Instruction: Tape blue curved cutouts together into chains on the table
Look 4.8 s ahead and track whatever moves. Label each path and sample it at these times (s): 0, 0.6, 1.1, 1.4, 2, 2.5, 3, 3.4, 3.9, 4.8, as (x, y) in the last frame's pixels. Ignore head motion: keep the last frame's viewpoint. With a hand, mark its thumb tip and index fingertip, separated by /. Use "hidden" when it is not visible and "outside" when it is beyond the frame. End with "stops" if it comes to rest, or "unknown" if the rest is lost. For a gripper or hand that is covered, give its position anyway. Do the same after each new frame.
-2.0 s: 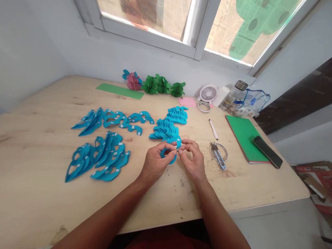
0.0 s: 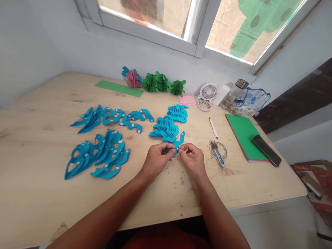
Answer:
left hand: (178, 150)/(177, 153) (177, 151)/(177, 154) (175, 151)/(176, 156) (173, 150)/(175, 154) (175, 151)/(174, 155) (176, 150)/(174, 153) (176, 151)/(175, 155) (179, 151)/(177, 152) (177, 148)/(177, 149) (182, 156)/(178, 159)

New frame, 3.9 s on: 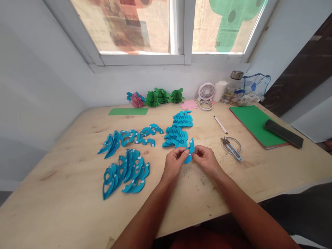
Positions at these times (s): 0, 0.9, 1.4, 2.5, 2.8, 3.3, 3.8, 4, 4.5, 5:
blue curved paper cutout with tape tabs: (189, 151) (191, 154) (166, 167) (115, 180) (99, 185) stops
light blue thread snips: (231, 149) (231, 149) (231, 149) (231, 150) (229, 144) (228, 144) (231, 142) (227, 144) (221, 144) (209, 148)
left hand: (189, 150)/(190, 151) (195, 157)/(193, 161) (167, 174)/(163, 182) unknown
right hand: (191, 155)/(192, 158) (193, 147)/(195, 152) (209, 178)/(202, 181) (237, 148)/(235, 148) (229, 145)/(230, 143) (227, 146)/(228, 146) (229, 145)/(229, 143) (225, 145)/(225, 143) (219, 144)/(218, 144) (207, 150)/(206, 148)

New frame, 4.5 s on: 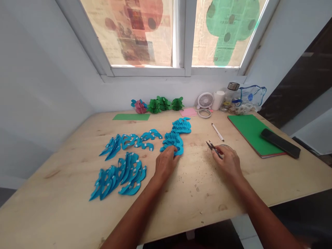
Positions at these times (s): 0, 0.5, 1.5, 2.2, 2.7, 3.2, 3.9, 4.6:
plain blue curved paper cutout: (179, 149) (181, 149) (187, 152) (193, 157) (190, 165) (193, 165) (183, 154) (184, 161)
light blue thread snips: (215, 150) (203, 154) (205, 154) (208, 154) (208, 154) (207, 154) (199, 153) (190, 157)
left hand: (176, 156)/(177, 152) (178, 158)/(178, 155) (183, 162)/(184, 160) (188, 170)/(190, 168) (190, 156)/(188, 157) (194, 157)/(190, 158) (186, 151)/(182, 144) (185, 151)/(187, 149)
right hand: (214, 151)/(214, 151) (203, 156)/(202, 154) (205, 156)/(206, 155) (194, 157)/(195, 161) (193, 166)/(193, 171) (208, 156)/(209, 156) (197, 149)/(199, 155) (189, 152)/(189, 157)

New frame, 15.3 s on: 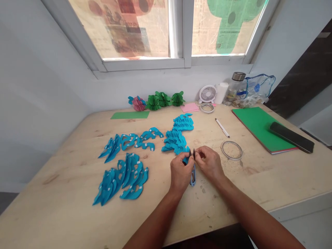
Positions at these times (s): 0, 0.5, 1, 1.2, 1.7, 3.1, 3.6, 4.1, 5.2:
plain blue curved paper cutout: (187, 157) (185, 157) (185, 157) (185, 158) (185, 157) (189, 163) (192, 163) (192, 163) (187, 160)
light blue thread snips: (192, 168) (192, 167) (192, 168) (192, 168) (192, 168) (195, 165) (201, 164) (204, 165) (264, 147)
left hand: (193, 157)/(195, 158) (192, 155)/(193, 158) (193, 155)/(193, 158) (192, 155)/(193, 159) (192, 155)/(193, 159) (192, 153)/(195, 155) (199, 157)/(201, 155) (195, 154)/(197, 150) (232, 161)/(234, 159)
right hand: (197, 155)/(195, 158) (198, 150)/(197, 153) (198, 147)/(200, 153) (202, 145)/(203, 154) (201, 146)/(201, 151) (263, 189)/(273, 214) (245, 185)/(241, 169) (202, 171)/(199, 178) (256, 142)/(253, 141)

